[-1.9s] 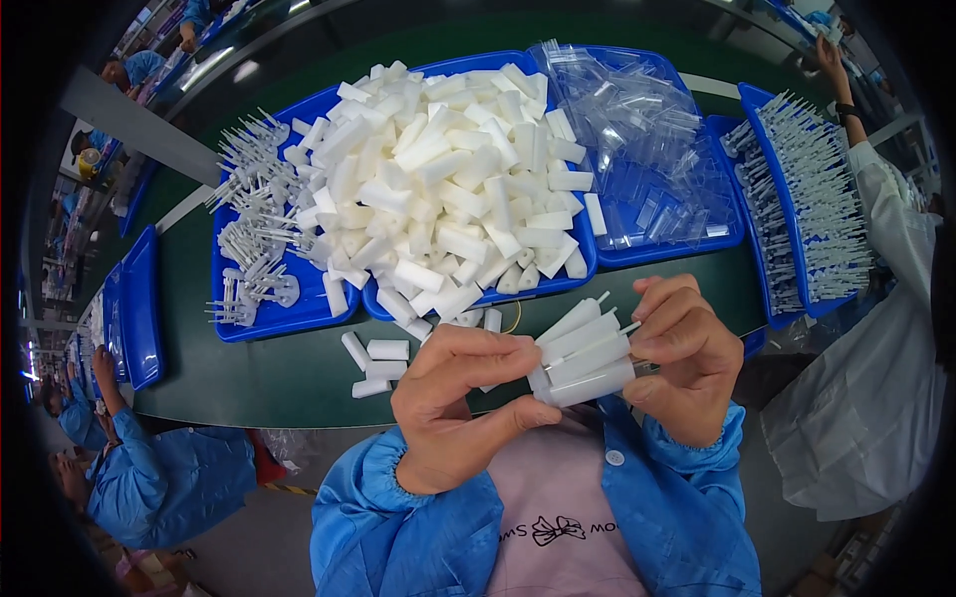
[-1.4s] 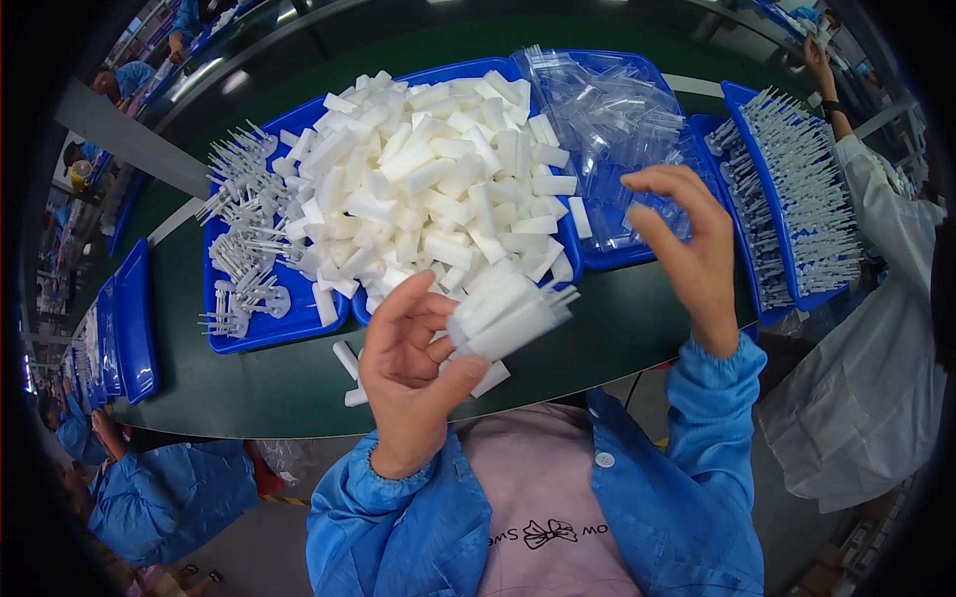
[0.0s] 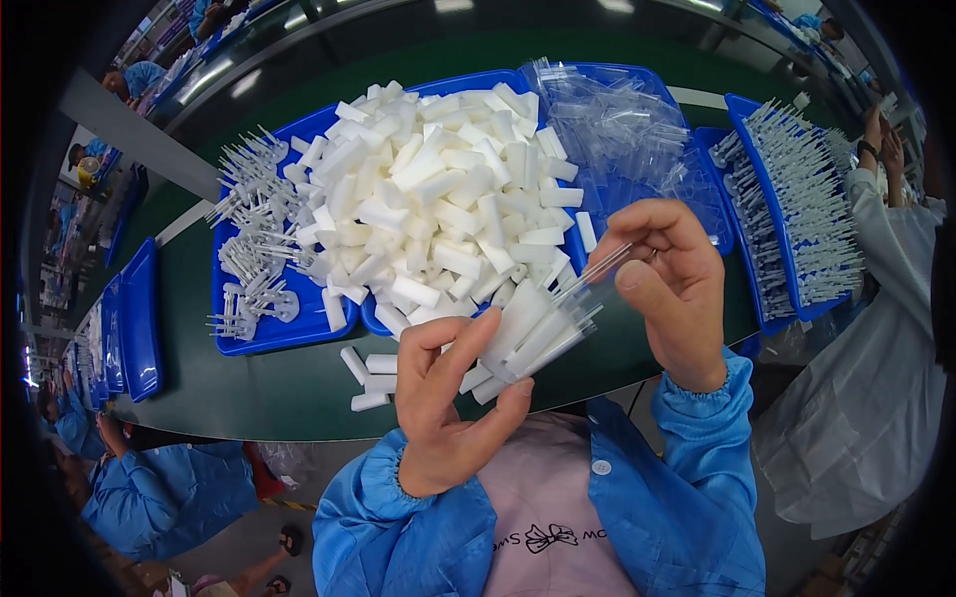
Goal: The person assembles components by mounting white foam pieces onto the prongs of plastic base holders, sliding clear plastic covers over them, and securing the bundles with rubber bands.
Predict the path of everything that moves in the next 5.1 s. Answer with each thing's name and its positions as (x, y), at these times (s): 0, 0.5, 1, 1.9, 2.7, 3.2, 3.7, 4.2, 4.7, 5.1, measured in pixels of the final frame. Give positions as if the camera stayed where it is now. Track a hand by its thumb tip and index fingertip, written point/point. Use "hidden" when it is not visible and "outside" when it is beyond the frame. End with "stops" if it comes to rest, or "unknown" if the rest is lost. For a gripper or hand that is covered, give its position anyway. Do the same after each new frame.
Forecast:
pronged base holder with white foam pieces: (530, 331) (547, 345) (540, 350) (516, 317) (520, 327) (514, 322) (522, 313) (561, 348) (574, 360) (517, 320)
clear plastic cover: (595, 275) (591, 288) (587, 309) (587, 310) (574, 319) (566, 315) (595, 299) (604, 357) (585, 378) (534, 337)
left hand: (516, 384)/(489, 317) (526, 402)/(520, 343) (525, 396)/(527, 337) (503, 367)/(473, 321) (497, 359)/(494, 335) (494, 356)/(488, 331) (507, 364)/(476, 301) (533, 401)/(506, 340) (550, 418)/(526, 356) (497, 376)/(450, 281)
right hand: (623, 273)/(616, 218) (614, 289)/(609, 245) (596, 313)/(594, 271) (603, 310)/(597, 282) (590, 313)/(596, 297) (589, 304)/(591, 294) (620, 296)/(614, 271) (636, 352)/(654, 328) (611, 372)/(634, 352) (627, 209)/(624, 186)

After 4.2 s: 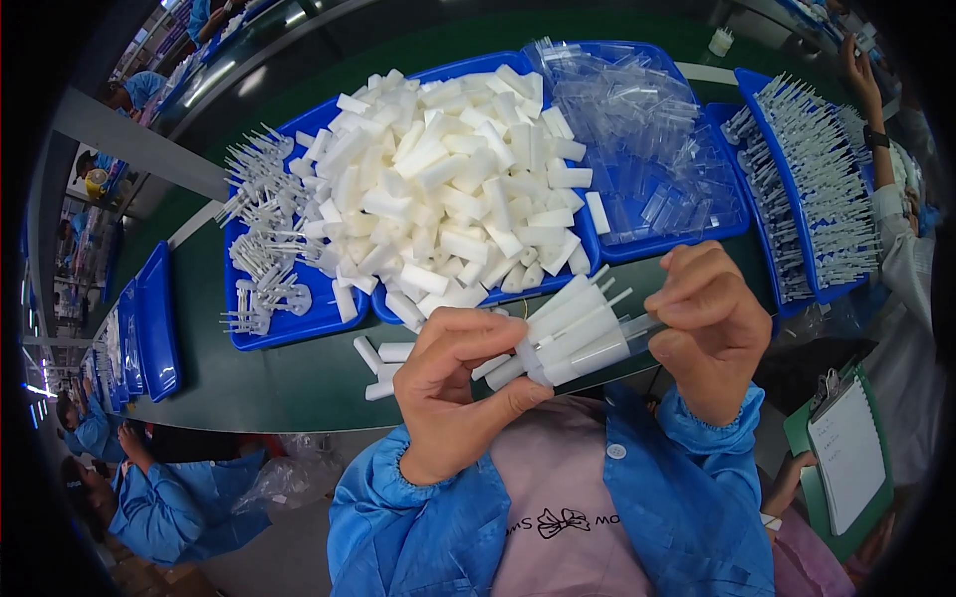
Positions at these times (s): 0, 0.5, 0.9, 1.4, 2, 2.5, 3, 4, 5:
pronged base holder with white foam pieces: (572, 334) (586, 347) (526, 306) (509, 300) (531, 311) (550, 319) (566, 336) (547, 330) (558, 326)
clear plastic cover: (615, 343) (596, 365) (544, 323) hidden hidden hidden hidden hidden hidden
clear plastic cover: hidden hidden hidden hidden (625, 256) (608, 266) (620, 291) (627, 322) (578, 347)
left hand: (544, 389)/(515, 326) (561, 407)/(536, 343) (507, 363)/(457, 268) (485, 358)/(439, 270) (515, 364)/(468, 293) (523, 367)/(517, 310) (531, 394)/(537, 344) (535, 384)/(491, 308) (546, 376)/(503, 291)
right hand: (648, 339)/(667, 312) (622, 359)/(646, 338) (637, 189)/(633, 165) (603, 182)/(595, 155) (663, 244)/(657, 201) (627, 277)/(633, 232) (643, 301)/(653, 256) (654, 315)/(657, 299) (613, 346)/(625, 333)

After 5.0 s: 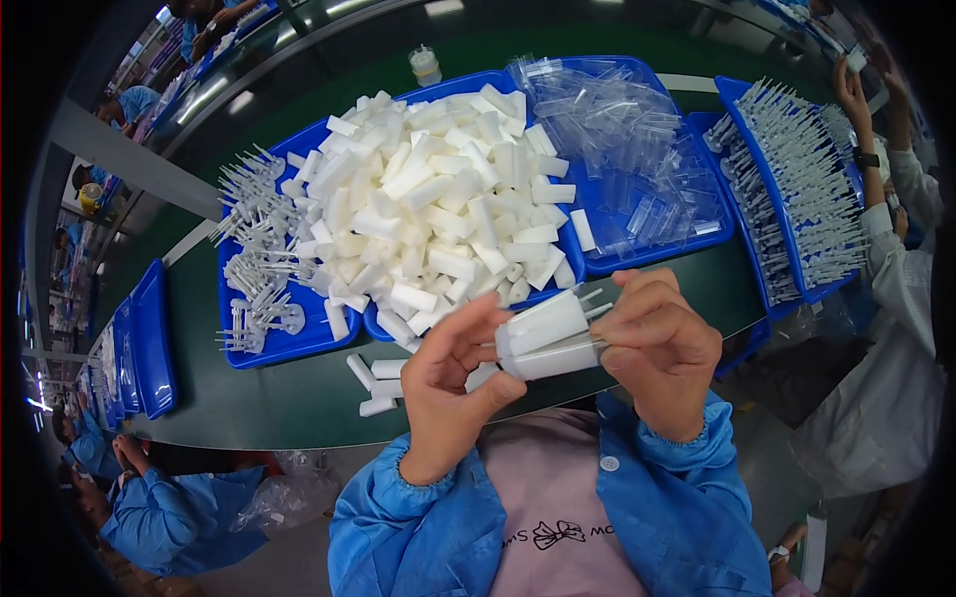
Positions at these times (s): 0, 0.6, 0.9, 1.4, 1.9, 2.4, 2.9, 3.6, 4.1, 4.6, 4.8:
pronged base holder with white foam pieces: (545, 337) (500, 302) (490, 305) (505, 310) (509, 315) (517, 328) (519, 339) (552, 353) (542, 327) (501, 367) (486, 382)
clear plastic cover: (565, 357) (516, 323) (507, 324) hidden hidden hidden hidden hidden hidden hidden hidden
clear plastic cover: hidden hidden (600, 126) (605, 269) (570, 288) (575, 287) (568, 305) (585, 353) (562, 339) hidden hidden
left hand: (534, 386)/(491, 305) (474, 357)/(444, 287) (466, 355)/(431, 286) (492, 365)/(456, 310) (499, 370)/(468, 322) (504, 374)/(500, 332) (510, 382)/(513, 342) (539, 411)/(499, 357) (546, 394)/(476, 281) (514, 374)/(545, 300) (527, 391)/(549, 329)
right hand: (599, 355)/(610, 342) (593, 148)/(584, 114) (608, 150)/(599, 121) (638, 254)/(623, 236) (608, 263)/(590, 252) (607, 271)/(589, 254) (595, 296)/(581, 277) (615, 345)/(622, 321) (563, 377)/(570, 304) (524, 392)/(495, 322) (504, 413)/(481, 334)

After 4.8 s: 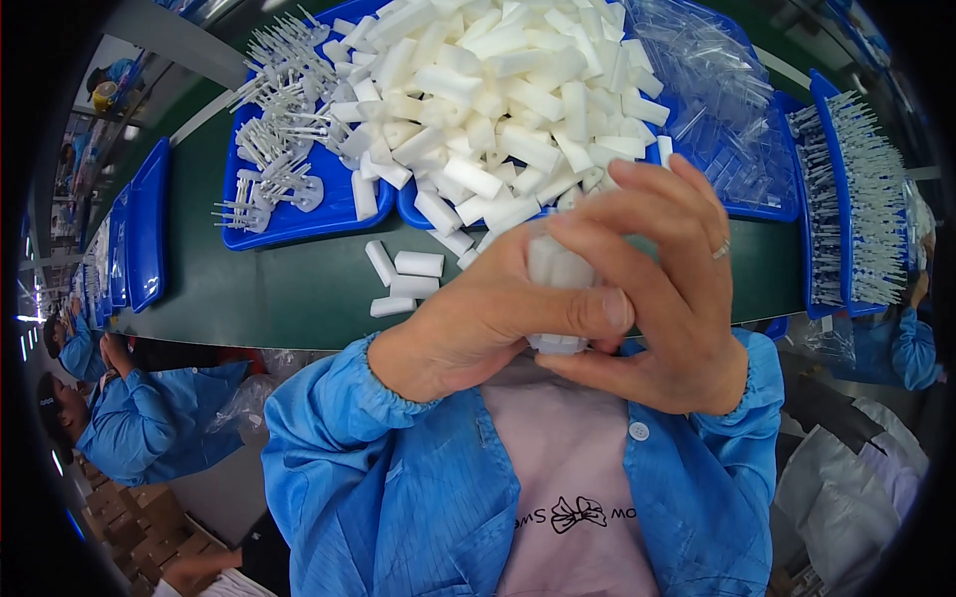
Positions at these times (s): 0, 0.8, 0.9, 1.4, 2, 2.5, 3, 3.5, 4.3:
pronged base holder with white foam pieces: (562, 291) (370, 288) (378, 283) (414, 297) (603, 303) (474, 263) (583, 305) (712, 260) outside
pale rubber band: hidden (563, 244) (563, 244) (595, 235) (660, 231) (560, 325) (595, 287) (711, 265) hidden
left hand: (631, 311)/(640, 246) (387, 282)/(379, 246) (398, 280)/(388, 245) (483, 324)/(451, 234) (619, 332)/(616, 287) (391, 267)/(490, 230) (592, 365)/(559, 192) (269, 308)/(360, 166) (255, 239)/(262, 231)
right hand: (564, 336)/(578, 227) (599, 267)/(594, 254) (586, 268)/(582, 258) (627, 243)/(632, 238) (697, 252)/(679, 243) (683, 412)/(686, 388) (575, 366)/(583, 253) (703, 284)/(707, 250) outside

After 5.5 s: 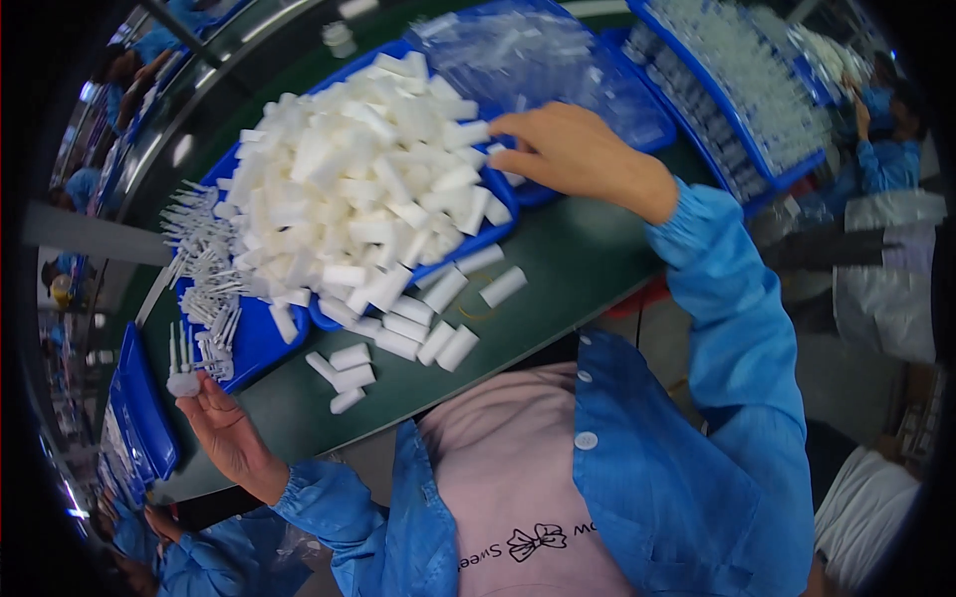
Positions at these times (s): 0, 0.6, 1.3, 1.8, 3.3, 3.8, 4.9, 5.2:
white pronged plastic base holder: (182, 367) (165, 369) (518, 467) (531, 412) (553, 248) (558, 217) hidden hidden
white foam piece: (506, 164) (484, 151) (601, 417) (599, 387) (571, 247) (564, 206) hidden hidden
left hand: (183, 400)/(181, 375) (176, 423)/(169, 385) (496, 489)/(490, 470) (510, 436)/(501, 407) (556, 285)/(577, 271) (581, 378)/(597, 365) (518, 312)/(513, 292) (514, 309)/(514, 298)
right hand: (500, 158)/(507, 142) (470, 140)/(477, 121) (633, 412)/(608, 389) (620, 384)/(621, 359) (710, 309)/(699, 296) (685, 292)/(677, 284) (589, 316)/(589, 290) (596, 341)/(593, 337)

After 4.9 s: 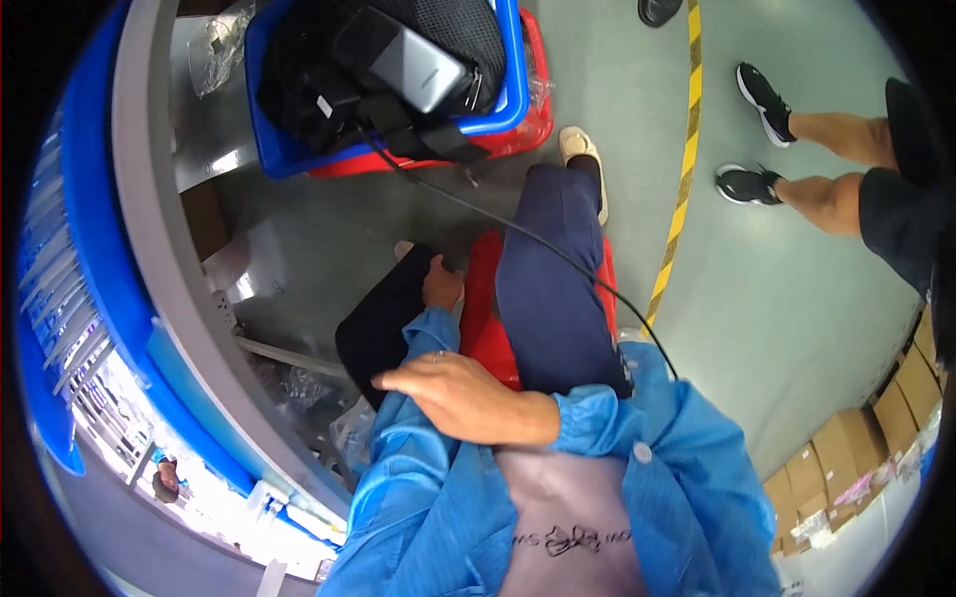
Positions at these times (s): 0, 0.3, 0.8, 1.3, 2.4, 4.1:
white foam piece: hidden hidden (468, 140) (463, 141) (440, 311) hidden
left hand: (459, 275)/(439, 260) (465, 254)/(457, 243) (467, 176)/(451, 168) (474, 147)/(457, 133) (422, 301)/(449, 284) (435, 78)/(423, 72)
right hand: (414, 391)/(384, 372) (458, 389)/(453, 381) (473, 378)/(450, 359) (484, 346)/(465, 328) (465, 312)/(462, 286) (538, 402)/(528, 376)

